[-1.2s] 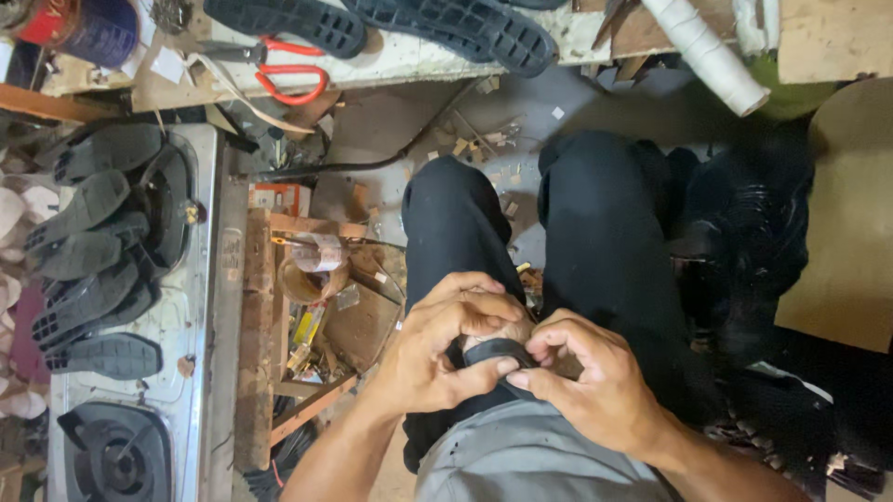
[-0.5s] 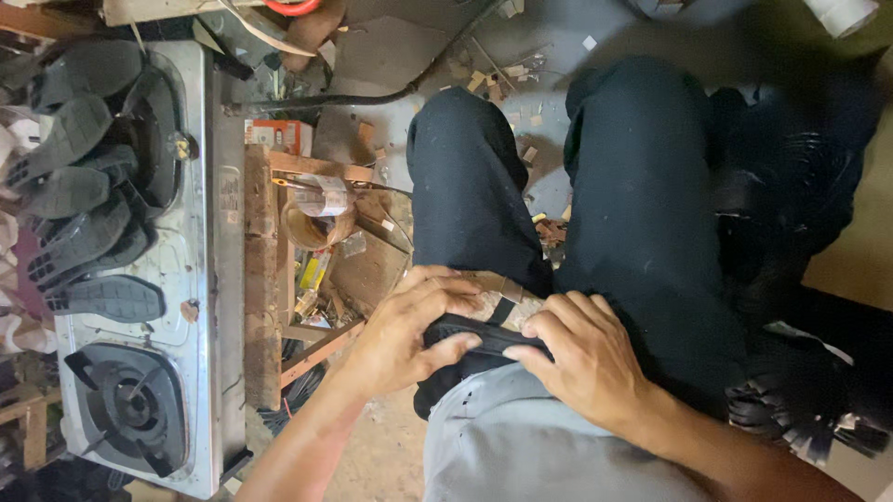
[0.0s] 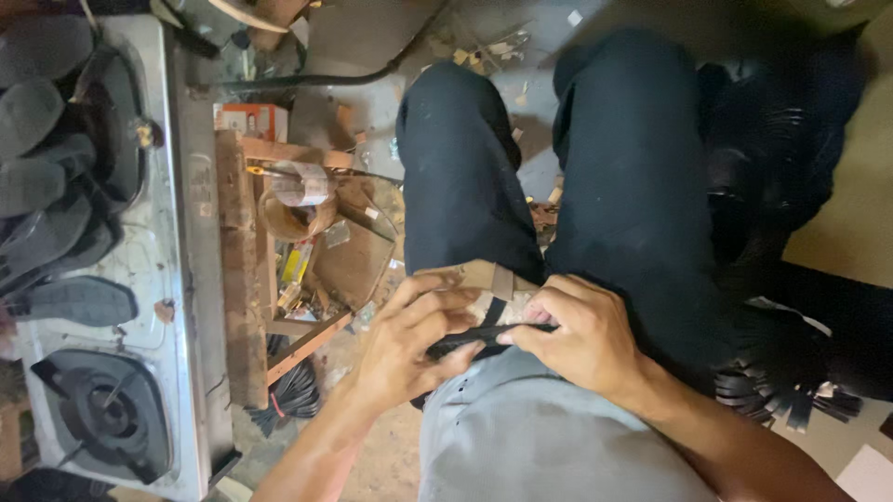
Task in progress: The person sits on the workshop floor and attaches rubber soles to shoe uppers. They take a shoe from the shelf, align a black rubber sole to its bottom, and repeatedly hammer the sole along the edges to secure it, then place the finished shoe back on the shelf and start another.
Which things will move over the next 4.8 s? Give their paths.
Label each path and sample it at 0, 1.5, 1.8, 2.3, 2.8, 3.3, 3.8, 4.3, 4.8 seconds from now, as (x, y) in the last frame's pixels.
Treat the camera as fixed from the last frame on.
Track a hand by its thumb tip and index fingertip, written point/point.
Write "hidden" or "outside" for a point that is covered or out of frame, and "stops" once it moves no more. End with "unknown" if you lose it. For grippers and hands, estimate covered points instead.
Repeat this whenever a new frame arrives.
beige shoe with black rubber sole: (488, 310) (551, 333) (554, 344) (552, 317) (538, 266) (546, 275) (527, 258) (558, 289) (564, 273)
hammer with white wrapped handle: outside outside outside outside outside outside outside (702, 263) (680, 286)
left hand: (477, 349)/(466, 320) (540, 366)/(554, 292) (540, 378)/(558, 310) (538, 353)/(548, 272) (533, 233)/(489, 115) (496, 252)/(526, 160) (491, 158)/(506, 135) (546, 161)/(557, 163) (571, 156)/(574, 163)
right hand: (507, 332)/(534, 316) (592, 352)/(605, 317) (589, 356)/(601, 337) (588, 313)/(572, 257) (552, 317)/(576, 229) (575, 309)/(569, 226) outside (678, 225)/(665, 178) (623, 282)/(633, 263)

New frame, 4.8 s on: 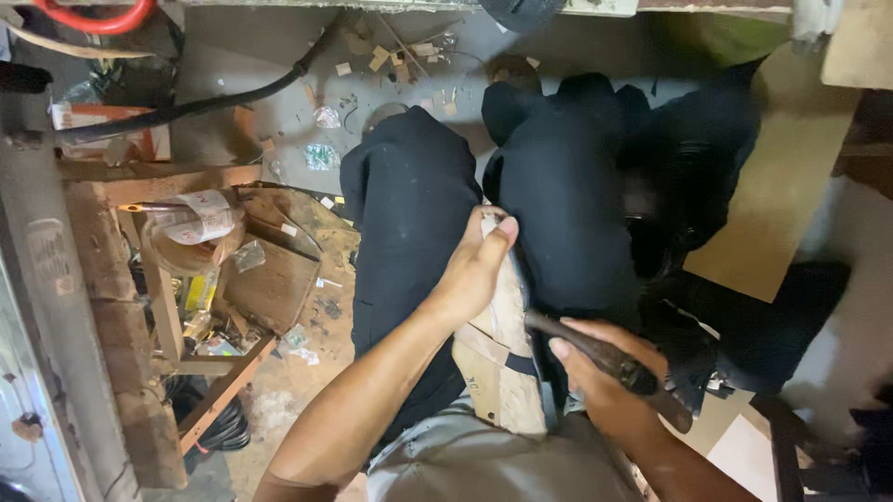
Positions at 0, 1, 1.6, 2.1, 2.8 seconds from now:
beige shoe with black rubber sole: (504, 339) (499, 344) (500, 320) (496, 335) outside
hammer with white wrapped handle: (608, 363) (609, 298) (595, 275) (601, 287) outside
left hand: (508, 223)/(509, 220) (541, 306)/(506, 218) (534, 325)/(514, 237) (539, 326)/(520, 216) outside/(580, 484)
right hand: (558, 348)/(566, 326) (567, 286)/(553, 284) (566, 266)/(546, 262) (594, 268)/(566, 241) outside/(602, 470)

